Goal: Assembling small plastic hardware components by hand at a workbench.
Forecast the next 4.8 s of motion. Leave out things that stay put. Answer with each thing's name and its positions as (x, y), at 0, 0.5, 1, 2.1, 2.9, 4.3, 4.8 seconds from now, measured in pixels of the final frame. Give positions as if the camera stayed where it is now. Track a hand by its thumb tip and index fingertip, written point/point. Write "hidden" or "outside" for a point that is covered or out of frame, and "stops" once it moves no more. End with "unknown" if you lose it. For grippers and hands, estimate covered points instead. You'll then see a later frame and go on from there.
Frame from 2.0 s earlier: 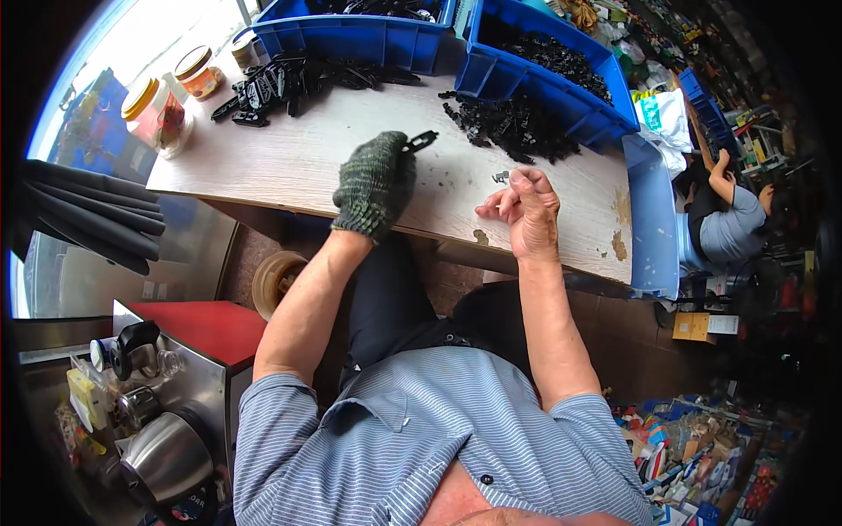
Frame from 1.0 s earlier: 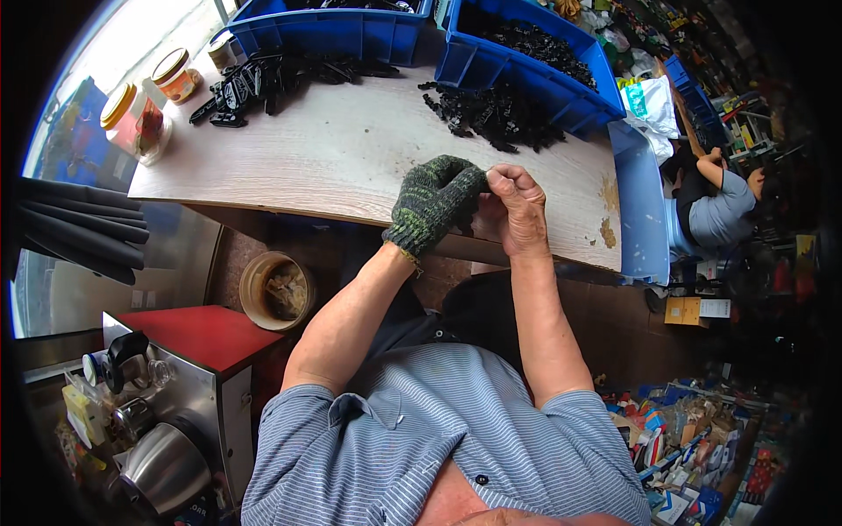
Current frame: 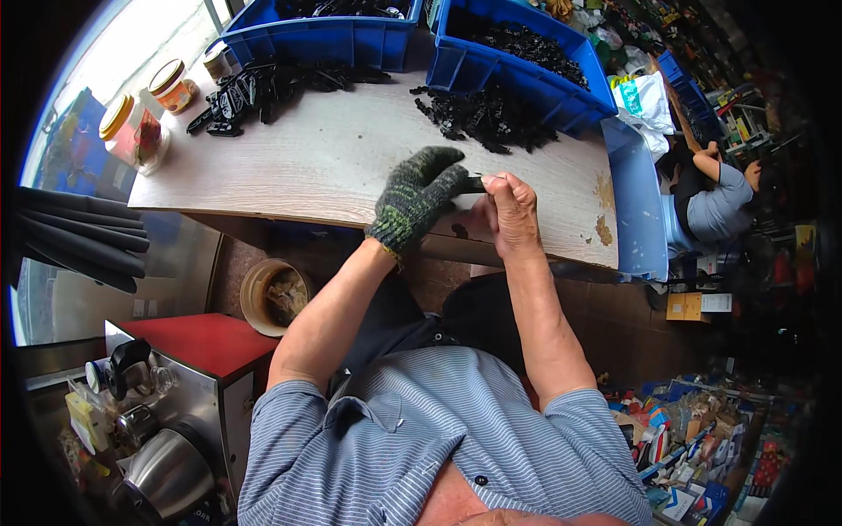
long black plastic housing: (474, 184) (601, 191) hidden hidden hidden hidden hidden
small black clip insert: hidden hidden (448, 149) (477, 178) (481, 184) hidden hidden
long black plastic housing: hidden hidden hidden hidden (393, 93) hidden (475, 181)
left hand: (456, 169)/(455, 158) (413, 111)/(415, 105) (442, 145)/(442, 142) (476, 174)/(479, 170) (392, 92)/(387, 86) (480, 185)/(481, 182) (471, 177)/(468, 182)
right hand: (488, 175)/(487, 196) (618, 188)/(603, 200) (507, 170)/(507, 168) (482, 178)/(484, 178) (493, 176)/(494, 179) (494, 178)/(496, 177) (484, 174)/(489, 189)

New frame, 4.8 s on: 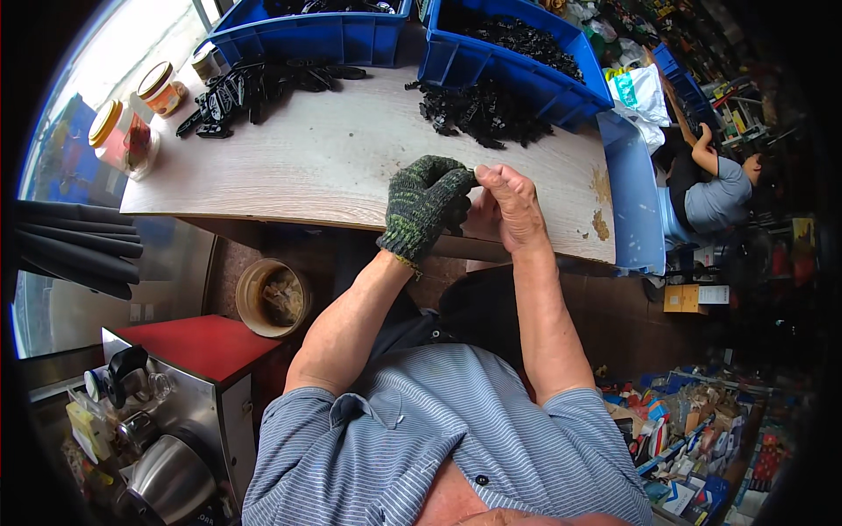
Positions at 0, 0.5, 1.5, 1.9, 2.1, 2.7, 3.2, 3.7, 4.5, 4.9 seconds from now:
long black plastic housing: (471, 178) (476, 188) (494, 173) (591, 176) (616, 183) hidden hidden hidden hidden hidden
small black clip insert: hidden hidden hidden hidden hidden (475, 168) (475, 178) (481, 175) (483, 173) (497, 171)
long black plastic housing: hidden hidden (347, 72) (347, 72) (347, 72) (347, 72) (347, 72) (359, 80) (397, 121) (475, 172)
left hand: (468, 173)/(465, 178) (468, 174)/(470, 167) (423, 132)/(433, 118) (425, 127)/(432, 117) (427, 128)/(429, 121) (471, 171)/(470, 171) (435, 129)/(429, 114) (383, 105)/(375, 94) (389, 125)/(384, 115) (457, 183)/(455, 167)
right hand: (481, 171)/(486, 186) (487, 180)/(498, 201) (517, 168)/(516, 184) (609, 181)/(597, 190) (584, 179)/(577, 186) (484, 171)/(482, 171) (487, 174)/(487, 177) (494, 172)/(494, 176) (498, 170)/(496, 176) (508, 170)/(502, 170)

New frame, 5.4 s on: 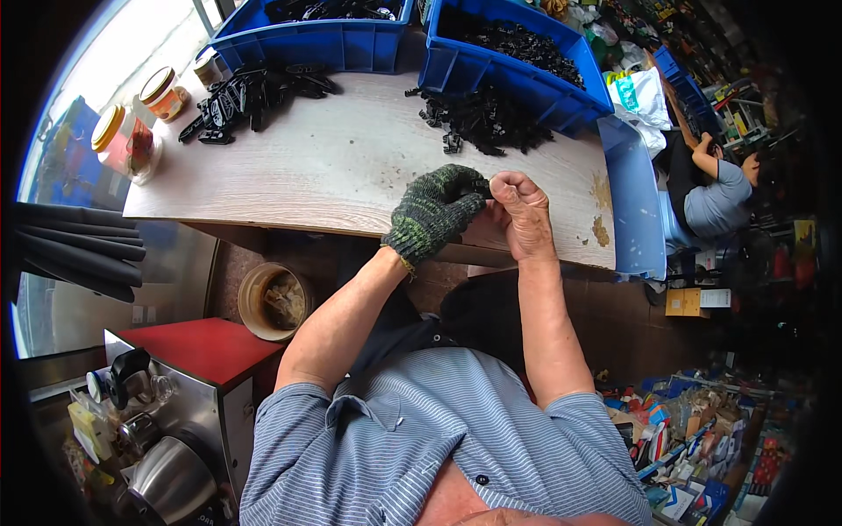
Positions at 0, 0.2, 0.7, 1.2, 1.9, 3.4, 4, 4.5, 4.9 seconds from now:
long black plastic housing: (484, 188) (482, 189) (475, 190) (481, 188) (500, 181) hidden hidden hidden hidden
small black clip insert: hidden hidden hidden hidden (414, 98) (466, 184) (471, 179) (472, 174) hidden
long black plastic housing: hidden hidden hidden hidden hidden hidden (348, 125) (400, 156) (472, 189)
left hand: (481, 198)/(479, 185) (483, 188)/(479, 184) (473, 183)/(469, 183) (424, 115)/(416, 100) (408, 103)/(406, 100) (336, 93)/(331, 79) (349, 144)/(346, 131) (388, 172)/(384, 156) (467, 204)/(466, 185)
right hand: (496, 183)/(495, 180) (496, 183)/(494, 180) (484, 181)/(492, 203) (499, 184)/(508, 209) (523, 178)/(523, 203) (479, 177)/(478, 182) (486, 174)/(483, 180) (489, 172)/(485, 177) (487, 182)/(487, 181)

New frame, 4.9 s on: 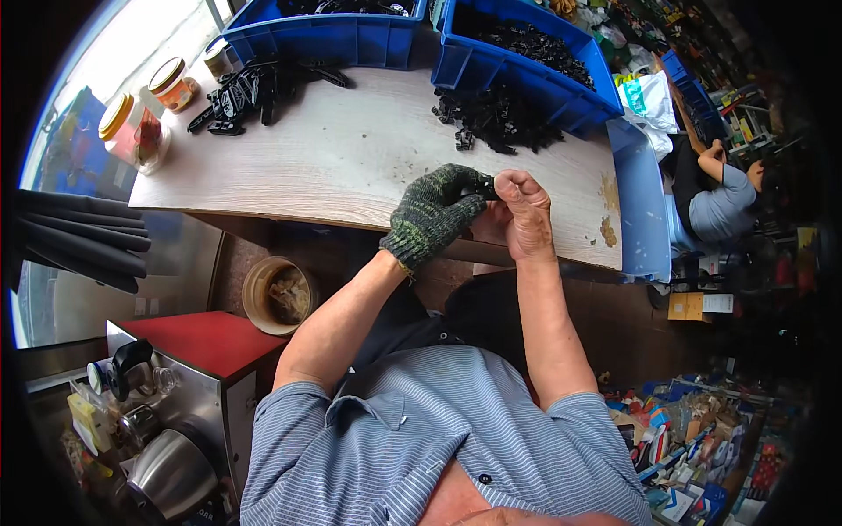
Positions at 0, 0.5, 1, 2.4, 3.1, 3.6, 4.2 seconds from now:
small black clip insert: hidden hidden hidden hidden (467, 165) (474, 184) (479, 185)
left hand: (479, 202)/(478, 183) (479, 183)/(476, 182) (468, 180)/(464, 181) (448, 151)/(457, 135) (461, 167)/(460, 159) (361, 87)/(351, 70) (340, 101)/(339, 97)
right hand: (500, 180)/(499, 179) (495, 184)/(494, 182) (483, 179)/(490, 196) (537, 172)/(539, 181) (473, 170)/(471, 166) (484, 175)/(486, 178) (491, 176)/(491, 178)

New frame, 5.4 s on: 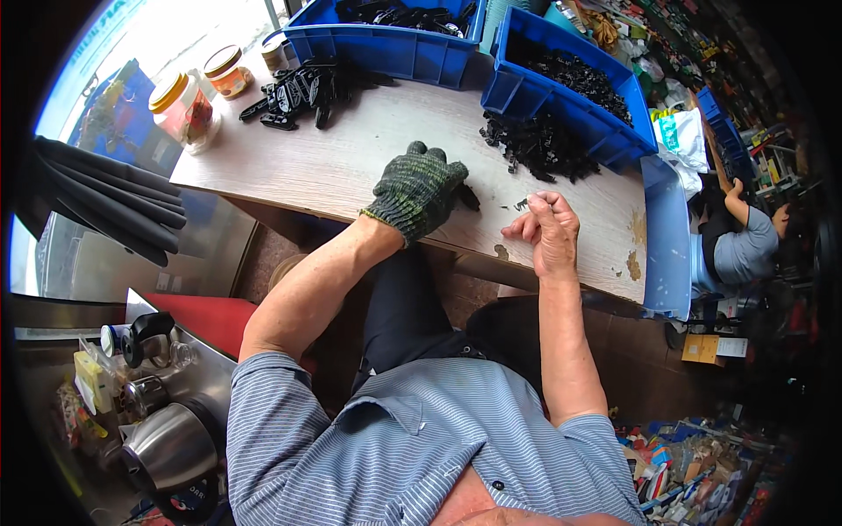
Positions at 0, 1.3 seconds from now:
left hand: (452, 189)/(455, 189) (521, 199)/(518, 203)

